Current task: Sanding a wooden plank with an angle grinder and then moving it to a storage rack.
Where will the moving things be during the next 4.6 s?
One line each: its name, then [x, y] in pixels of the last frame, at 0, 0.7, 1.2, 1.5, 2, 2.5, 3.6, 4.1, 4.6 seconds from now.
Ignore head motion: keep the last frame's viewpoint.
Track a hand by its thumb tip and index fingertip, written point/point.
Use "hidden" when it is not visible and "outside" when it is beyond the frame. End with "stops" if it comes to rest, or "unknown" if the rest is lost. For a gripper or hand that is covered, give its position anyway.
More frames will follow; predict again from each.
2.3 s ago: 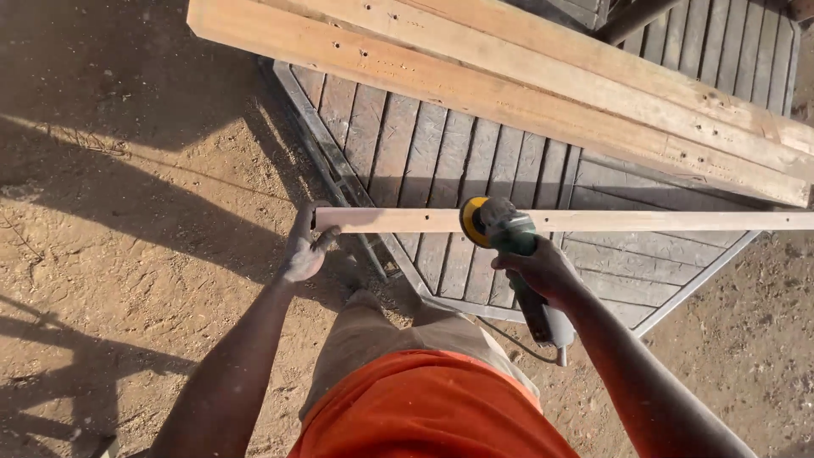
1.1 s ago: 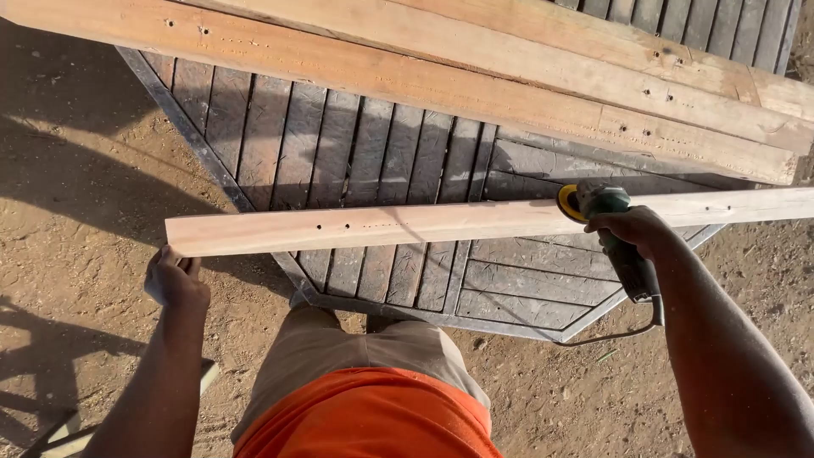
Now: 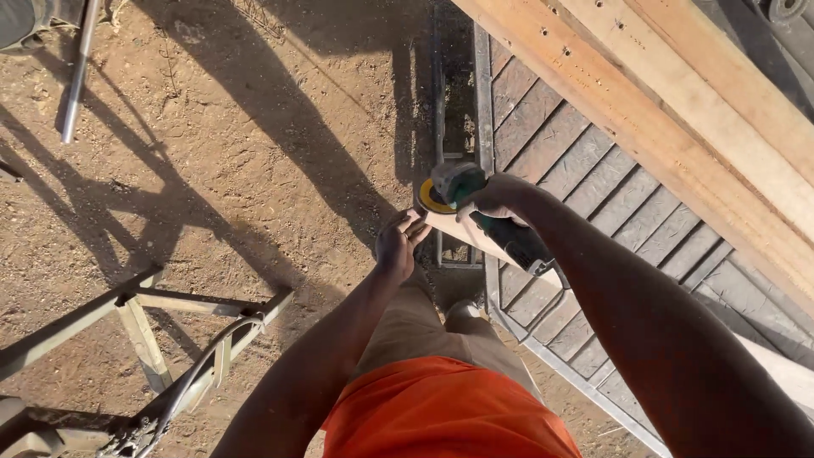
green angle grinder with yellow sanding disc: [472, 197] [731, 345] outside outside [813, 362] [644, 265] [711, 331] outside outside
pale pinkish wooden plank: [560, 274] [757, 350] [721, 329] [714, 328] [716, 327] [762, 345] [751, 331] [716, 317] [703, 317]
left hand: [412, 213]/[417, 208] [444, 185]/[442, 202] [431, 186]/[419, 181] [422, 187]/[414, 184] [425, 188]/[417, 182] [437, 187]/[435, 185] [457, 195]/[448, 167] [448, 167]/[434, 180] [435, 192]/[432, 195]
right hand: [462, 211]/[480, 200] [694, 353]/[704, 352] outside outside [783, 372]/[793, 373] [620, 284]/[639, 283] [677, 336]/[686, 345] outside outside

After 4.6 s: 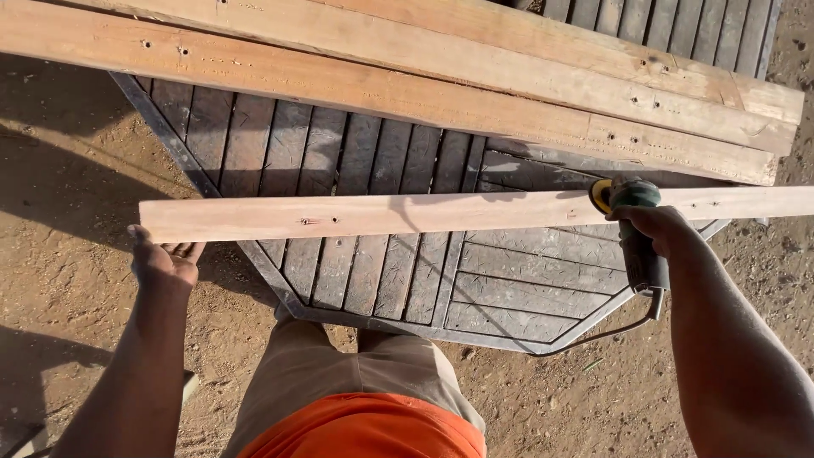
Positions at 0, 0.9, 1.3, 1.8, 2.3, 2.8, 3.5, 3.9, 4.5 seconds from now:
green angle grinder with yellow sanding disc: [635, 206] [339, 186] [165, 188] [237, 182] [326, 249] [237, 258] [281, 279] [531, 263] [502, 271]
pale pinkish wooden plank: [496, 210] [467, 214] [424, 215] [368, 218] [398, 217] [439, 213] [493, 211] [512, 213] [519, 206]
left hand: [129, 231]/[158, 231] [139, 229]/[170, 225] [152, 236]/[175, 227] [126, 211]/[164, 217] [86, 185]/[156, 194] [45, 193]/[148, 204] [155, 205]/[152, 207] [279, 251]/[261, 213] [351, 234]/[326, 196]
right hand: [607, 219]/[625, 219] [316, 218]/[359, 204] [149, 217]/[197, 199] [199, 221]/[260, 194] [290, 275]/[337, 259] [224, 287]/[262, 264] [278, 305]/[310, 284] [512, 281]/[538, 275] [498, 296]/[522, 277]

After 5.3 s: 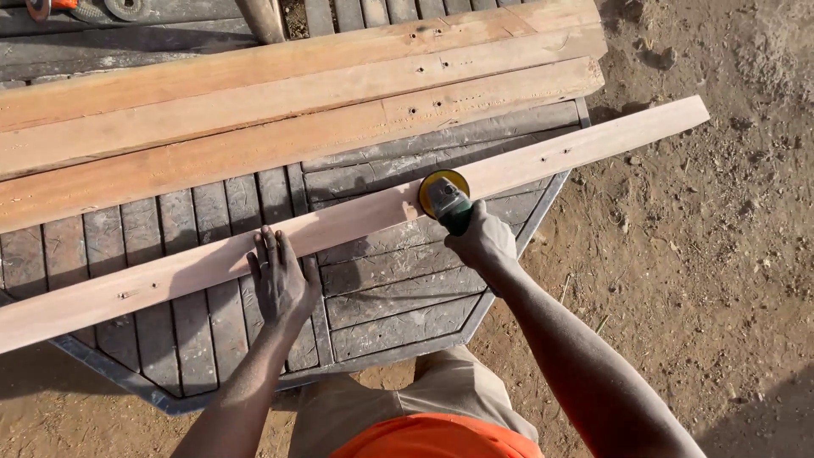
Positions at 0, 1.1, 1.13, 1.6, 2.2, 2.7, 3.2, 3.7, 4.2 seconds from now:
green angle grinder with yellow sanding disc: [454, 212] [488, 218] [499, 213] [758, 130] [658, 145] [793, 130] outside outside outside
pale pinkish wooden plank: [356, 218] [359, 214] [359, 215] [373, 211] [419, 194] [458, 180] [503, 166] [646, 142] [808, 124]
left hand: [308, 265]/[275, 236] [361, 230]/[321, 219] [361, 230]/[321, 219] [395, 198]/[339, 203] [518, 156]/[509, 155] [558, 157]/[531, 140] [634, 156]/[635, 150] [700, 144]/[704, 111] [805, 93]/[776, 89]
right hand: [445, 239]/[475, 222] [493, 243]/[510, 216] [504, 238]/[520, 211] [738, 144]/[757, 139] [665, 164]/[670, 145] [777, 143]/[788, 147] outside outside outside

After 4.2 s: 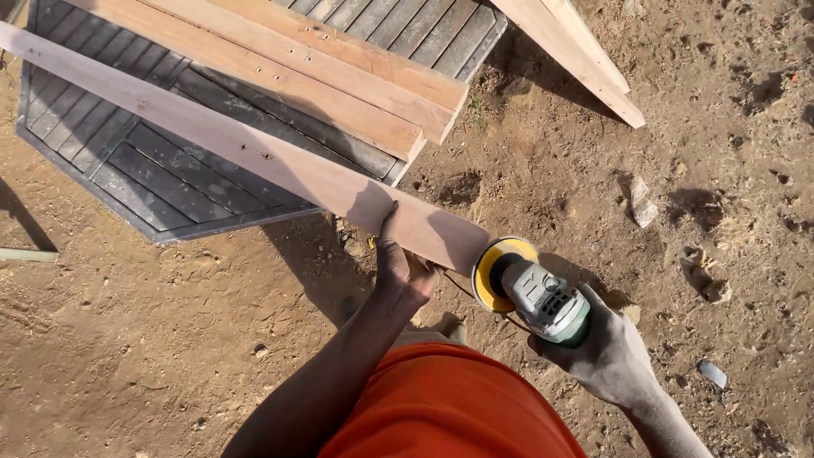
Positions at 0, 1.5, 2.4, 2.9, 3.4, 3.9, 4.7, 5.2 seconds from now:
green angle grinder with yellow sanding disc: [555, 313] [585, 321] [527, 330] [515, 333] [548, 340] [514, 317] [511, 304] [538, 327]
pale pinkish wooden plank: [159, 107] [168, 103] [143, 94] [147, 98] [159, 95] [166, 101] [166, 95] [143, 81]
left hand: [400, 205]/[422, 203] [374, 208]/[416, 197] [376, 181]/[422, 166] [393, 176]/[413, 163] [397, 178]/[411, 175] [392, 166]/[402, 165] [399, 153]/[406, 159] [338, 163]/[357, 162]
right hand: [536, 345]/[567, 288] [549, 343]/[581, 317] [493, 351]/[530, 318] [489, 358]/[521, 316] [509, 362]/[538, 338] [485, 337]/[528, 311] [484, 320]/[523, 288] [506, 348]/[538, 324]

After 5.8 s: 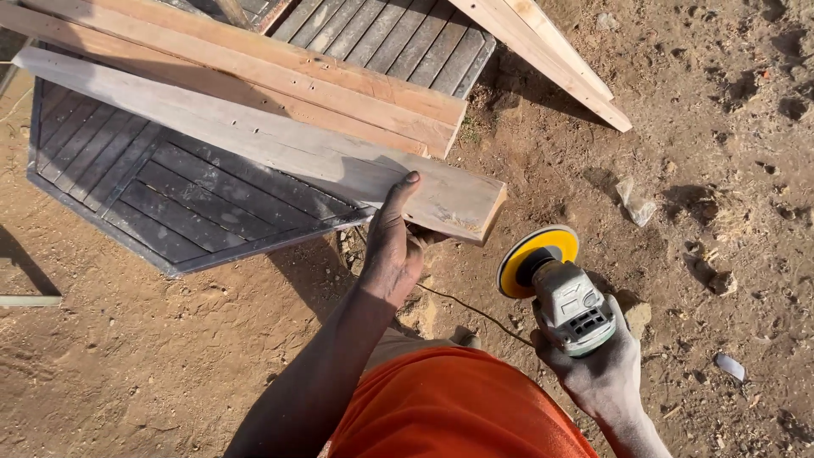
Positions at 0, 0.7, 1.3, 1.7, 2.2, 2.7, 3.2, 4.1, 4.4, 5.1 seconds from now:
green angle grinder with yellow sanding disc: [576, 319] [540, 313] [563, 311] [568, 306] [498, 305] [474, 323] [558, 325] [594, 296] [614, 318] [514, 298]
pale pinkish wooden plank: [178, 108] [186, 96] [195, 92] [205, 103] [169, 93] [174, 96] [197, 96] [224, 105] [228, 113] [227, 128]
left hand: [416, 182]/[414, 178] [430, 165]/[430, 171] [435, 171]/[439, 177] [436, 185]/[444, 194] [432, 198]/[442, 216] [429, 212]/[441, 223] [441, 201]/[444, 223] [433, 212]/[445, 226] [452, 225]/[458, 237] [406, 240]/[425, 252]
right hand: [535, 337]/[578, 299] [514, 330]/[553, 312] [536, 335]/[566, 320] [536, 327]/[576, 305] [469, 320]/[514, 327] [443, 336]/[487, 347] [519, 339]/[569, 351] [570, 317]/[616, 315] [575, 329]/[621, 336] [482, 315]/[494, 318]

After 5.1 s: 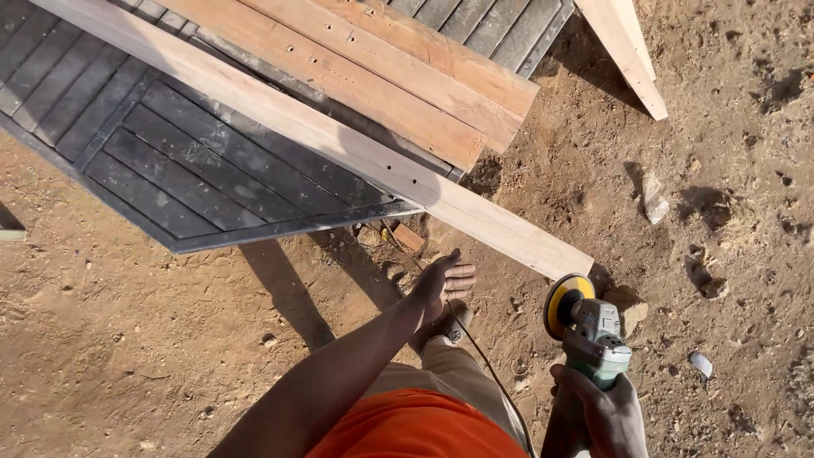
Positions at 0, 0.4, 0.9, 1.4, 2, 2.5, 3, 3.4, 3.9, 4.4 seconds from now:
green angle grinder with yellow sanding disc: [594, 356] [375, 319] [109, 239] [34, 105] outside outside outside outside outside outside
pale pinkish wooden plank: [216, 80] [216, 80] [216, 80] [216, 80] [216, 80] [216, 80] [240, 86] [161, 82] [36, 36] [51, 34]
left hand: [458, 252]/[470, 261] [237, 294]/[264, 292] [13, 251]/[44, 241] outside outside outside outside outside outside outside
right hand: [557, 370]/[565, 369] [352, 332]/[359, 328] [94, 260]/[107, 254] [21, 114]/[38, 132] outside outside outside outside outside outside

